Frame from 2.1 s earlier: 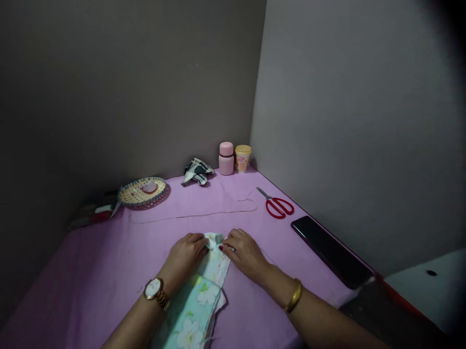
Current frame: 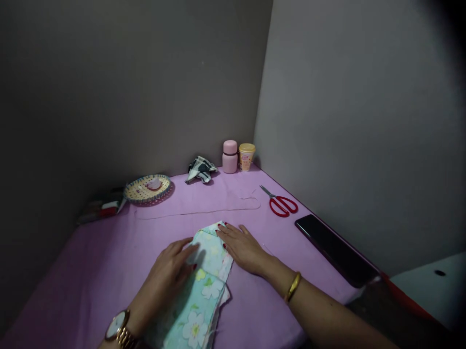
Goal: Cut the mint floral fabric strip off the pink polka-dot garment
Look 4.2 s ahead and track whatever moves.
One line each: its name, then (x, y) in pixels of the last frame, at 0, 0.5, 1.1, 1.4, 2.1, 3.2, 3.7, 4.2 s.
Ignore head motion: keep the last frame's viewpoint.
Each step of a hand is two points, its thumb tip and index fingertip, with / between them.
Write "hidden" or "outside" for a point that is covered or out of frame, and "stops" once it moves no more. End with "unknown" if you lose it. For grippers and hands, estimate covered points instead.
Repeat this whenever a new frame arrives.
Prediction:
mint floral fabric strip: (204, 288) (202, 290) (203, 288) (173, 301) (130, 306) (189, 269) (171, 278) (168, 279)
left hand: (193, 264)/(200, 247) (181, 278)/(204, 258) (186, 278)/(198, 279) unknown
right hand: (225, 245)/(214, 232) (224, 243)/(225, 220) (234, 232)/(230, 218) (231, 237)/(228, 223) (246, 212)/(246, 203) (260, 226)/(257, 218) (266, 220)/(265, 212) (266, 212)/(265, 206)

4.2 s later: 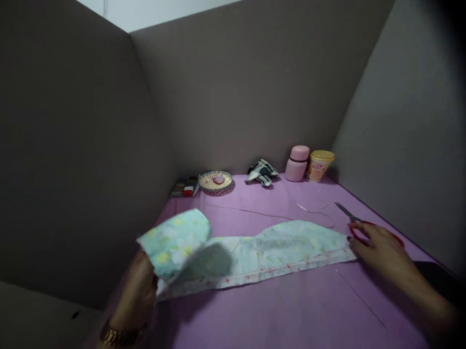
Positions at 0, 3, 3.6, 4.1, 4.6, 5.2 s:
mint floral fabric strip: (237, 258) (249, 255) (249, 249) (249, 244) (272, 260) (292, 261)
right hand: (348, 232)/(346, 225) (326, 244)/(330, 241) (347, 256)/(343, 263) (306, 226)/(298, 222) (327, 262)/(326, 259) (318, 232)/(313, 235)

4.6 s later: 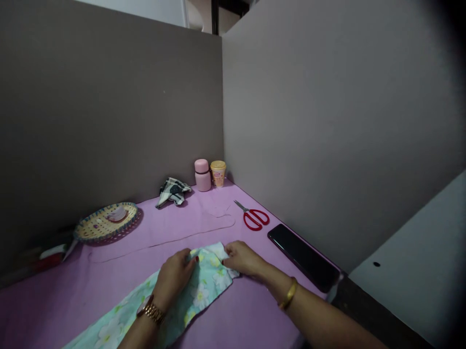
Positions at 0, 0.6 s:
mint floral fabric strip: (182, 301) (195, 294)
left hand: (197, 258)/(193, 262) (214, 244)/(216, 247)
right hand: (230, 266)/(228, 264) (215, 244)/(213, 249)

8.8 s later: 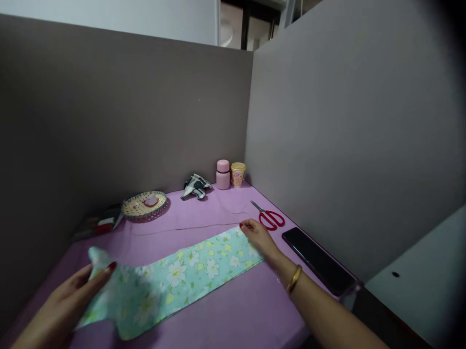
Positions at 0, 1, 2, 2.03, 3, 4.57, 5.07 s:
mint floral fabric strip: (177, 275) (222, 261) (217, 258) (218, 256) (243, 250) hidden hidden
right hand: (242, 226)/(241, 226) (252, 234)/(248, 224) (221, 261)/(218, 248) (220, 264)/(218, 247) (262, 255)/(262, 240) unknown

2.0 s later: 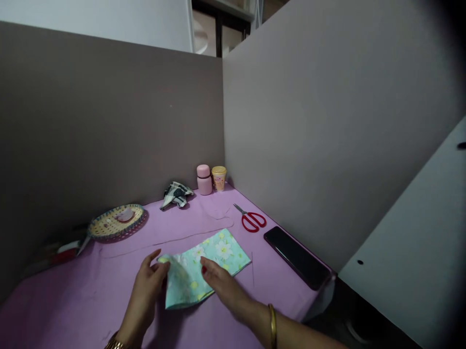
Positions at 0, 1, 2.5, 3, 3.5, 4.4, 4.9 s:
mint floral fabric strip: (199, 268) (227, 256) hidden hidden (188, 284) (179, 289) (179, 289)
left hand: (172, 257)/(165, 248) (224, 253)/(222, 236) unknown
right hand: (198, 278)/(199, 258) (242, 261)/(243, 245) unknown

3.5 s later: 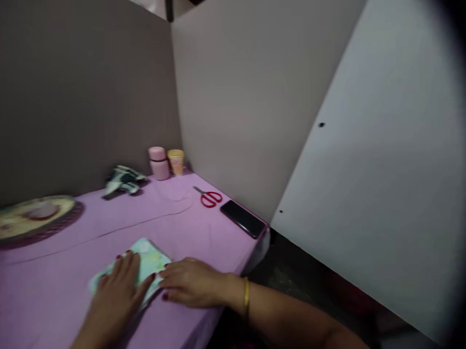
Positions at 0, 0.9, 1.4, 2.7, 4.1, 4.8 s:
mint floral fabric strip: (142, 265) (132, 273) (132, 273) (128, 269) stops
red-handled scissors: (208, 197) (208, 197) (208, 197) (195, 279) (196, 285) (202, 283)
left hand: (140, 281)/(139, 265) (132, 283)/(119, 264) (153, 268)/(139, 251) (155, 272)/(157, 274) (154, 273)/(152, 276) (150, 277)/(159, 264)
right hand: (159, 301)/(154, 290) (123, 278)/(116, 258) (173, 226)/(169, 229) (190, 280)/(179, 285) (198, 294)/(181, 297) (202, 291)/(182, 295)

